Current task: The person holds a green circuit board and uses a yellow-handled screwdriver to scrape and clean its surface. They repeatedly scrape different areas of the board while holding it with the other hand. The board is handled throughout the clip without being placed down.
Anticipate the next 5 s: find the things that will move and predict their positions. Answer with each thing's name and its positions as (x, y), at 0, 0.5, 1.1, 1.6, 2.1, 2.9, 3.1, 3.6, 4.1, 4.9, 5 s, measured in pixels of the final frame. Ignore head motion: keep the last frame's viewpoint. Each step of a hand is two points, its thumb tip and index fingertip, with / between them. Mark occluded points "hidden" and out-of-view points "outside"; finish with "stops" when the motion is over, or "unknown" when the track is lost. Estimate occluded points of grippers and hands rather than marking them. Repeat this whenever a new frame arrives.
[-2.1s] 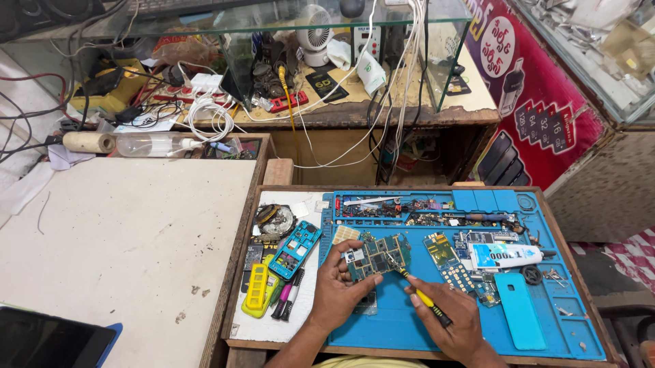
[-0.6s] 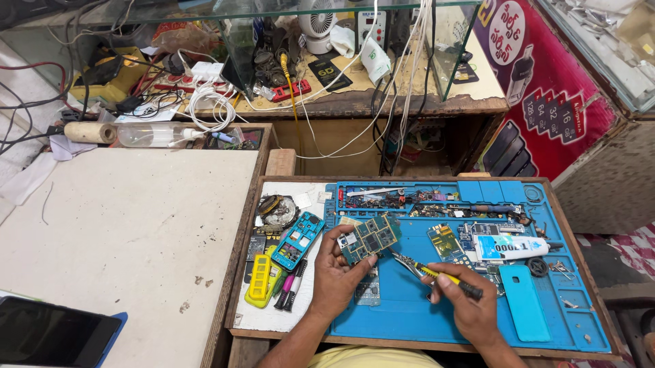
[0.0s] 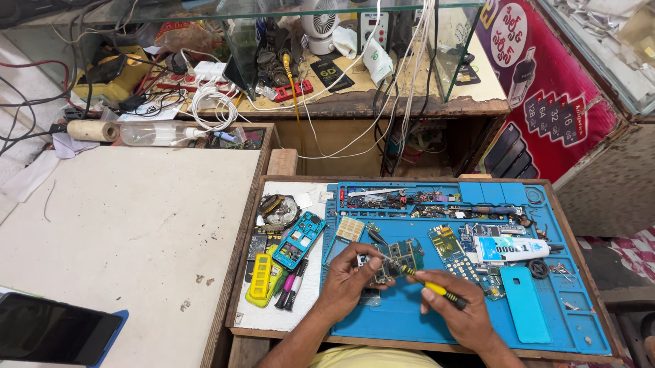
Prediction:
green circuit board: (392, 262) (397, 271) (397, 271) (400, 270) (381, 243) (388, 251) (392, 254) (383, 244) (390, 250) (380, 243) (380, 244)
yellow-handled screwdriver: (431, 285) (421, 295) (420, 294) (421, 289) (437, 281) (430, 286) (432, 282) (424, 287) (428, 285) (422, 291) (431, 285)
left hand: (377, 261)/(381, 256) (379, 268)/(380, 265) (378, 264)/(387, 262) (380, 262)/(391, 261) (366, 251)/(367, 228) (371, 257)/(377, 238) (375, 259)/(381, 240) (367, 252)/(371, 234) (372, 256)/(377, 236) (364, 251)/(367, 231) (364, 251)/(367, 231)
right hand: (427, 294)/(419, 275) (418, 302)/(410, 283) (416, 302)/(410, 281) (420, 298)/(412, 276) (427, 288)/(427, 265) (422, 291)/(421, 268) (422, 288)/(421, 265) (419, 292)/(417, 272) (422, 290)/(420, 268) (416, 294)/(414, 275) (422, 289)/(422, 267)

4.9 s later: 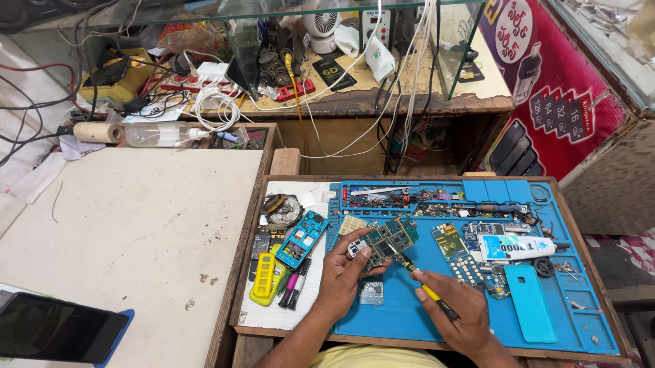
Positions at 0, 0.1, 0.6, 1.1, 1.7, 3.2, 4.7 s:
green circuit board: (384, 241) (384, 242) (377, 237) (372, 237) (396, 269) (397, 263) (396, 260)
yellow-handled screwdriver: (427, 289) (435, 283) (431, 285) (433, 292) (453, 270) stops
left hand: (368, 249)/(371, 229) (367, 249)/(371, 229) (361, 244)/(364, 227) (356, 240)/(355, 222) (379, 260)/(385, 251) (381, 280)/(375, 235) (384, 279)/(372, 234)
right hand: (420, 292)/(418, 273) (427, 287)/(426, 265) (423, 290)/(422, 268) (427, 294)/(423, 278) (436, 282)/(444, 254) (426, 291)/(442, 246) (428, 285)/(445, 248)

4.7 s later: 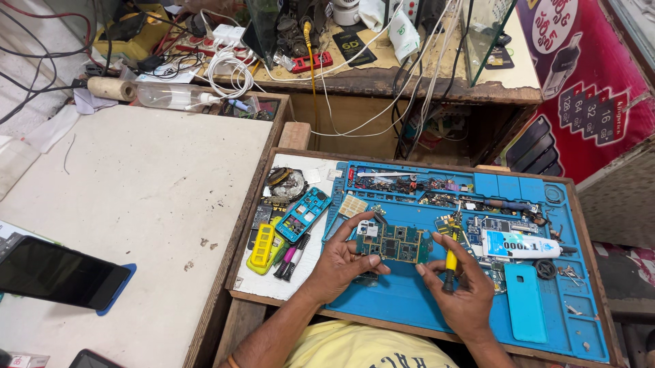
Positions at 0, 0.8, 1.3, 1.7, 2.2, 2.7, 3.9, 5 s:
green circuit board: (393, 242) (400, 249) (400, 250) (389, 235) (369, 214) (367, 212) (404, 232) (390, 225)
yellow-handled screwdriver: (451, 257) (463, 256) (461, 256) (460, 258) (463, 266) (445, 279) (424, 276) (423, 279)
left hand: (378, 259)/(372, 213) (369, 249)/(385, 240) (365, 243)/(385, 238) (351, 227)/(370, 227) (331, 215)/(347, 214) (330, 216)/(349, 213) (375, 227)/(389, 211) (374, 234)/(374, 210)
right hand: (422, 271)/(445, 236) (439, 259)/(450, 242) (439, 259)/(449, 243) (444, 258)/(447, 244) (458, 265)/(450, 247) (438, 279)/(437, 256) (416, 278)/(415, 254) (413, 280)/(413, 255)

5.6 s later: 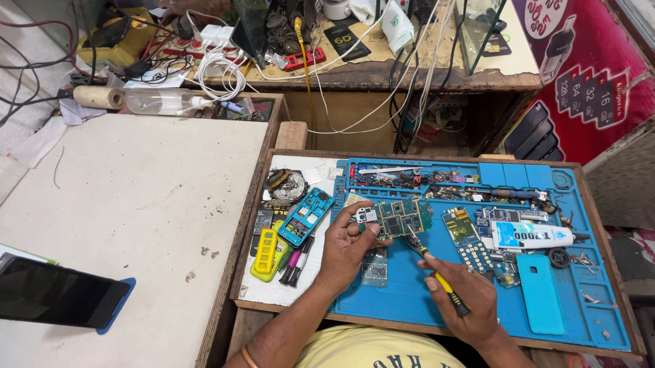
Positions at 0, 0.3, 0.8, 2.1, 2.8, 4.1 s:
yellow-handled screwdriver: (441, 280) (442, 274) (432, 278) (441, 280) (446, 275) (451, 268)
right hand: (429, 281)/(428, 255) (431, 277)/(431, 252) (424, 280)/(421, 257) (431, 282)/(428, 258) (435, 276)/(433, 250) (441, 270)/(439, 244)

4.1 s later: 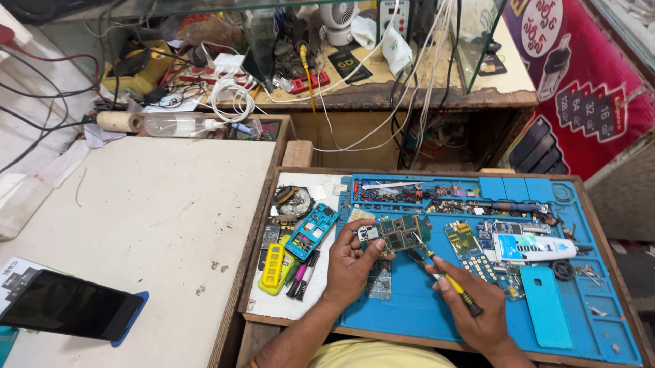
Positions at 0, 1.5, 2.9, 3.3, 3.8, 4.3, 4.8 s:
yellow-handled screwdriver: (451, 281) (445, 283) (450, 284) (448, 288) (437, 290) (454, 286) (451, 286)
right hand: (441, 283)/(438, 257) (435, 285)/(431, 261) (439, 283)/(437, 260) (438, 288)/(434, 266) (431, 290)/(424, 268) (443, 285)/(440, 261) (441, 286)/(438, 261)

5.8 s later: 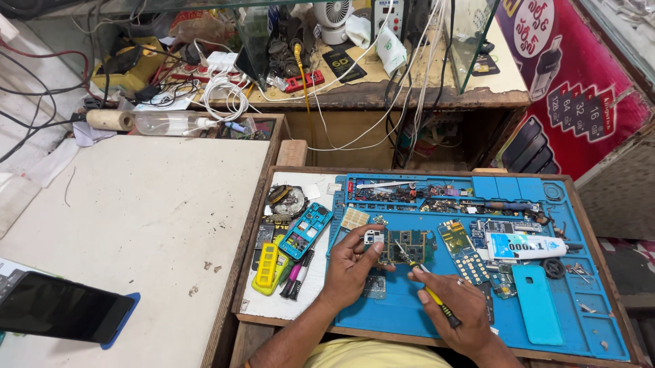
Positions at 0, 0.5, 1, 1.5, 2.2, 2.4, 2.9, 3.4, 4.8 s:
green circuit board: (400, 246) (407, 245) (399, 238) (394, 234) (392, 233) (393, 234) (395, 236) (383, 234) (401, 260)
yellow-handled screwdriver: (431, 293) (429, 289) (421, 296) (418, 297) (432, 287) (422, 293) (428, 286) (464, 274) (449, 270)
left hand: (380, 245)/(384, 226) (380, 250)/(390, 229) (368, 238)/(378, 223) (364, 236)/(375, 221) (362, 235)/(370, 218) (364, 236)/(374, 219) (363, 237)/(374, 221) (354, 228)/(364, 217) (366, 234)/(387, 236)
right hand: (422, 293)/(417, 269) (419, 289)/(414, 266) (413, 295)/(407, 277) (412, 299)/(404, 280) (422, 286)/(418, 264) (411, 290)/(406, 272) (419, 287)/(414, 263) (452, 271)/(448, 256) (418, 293)/(435, 250)

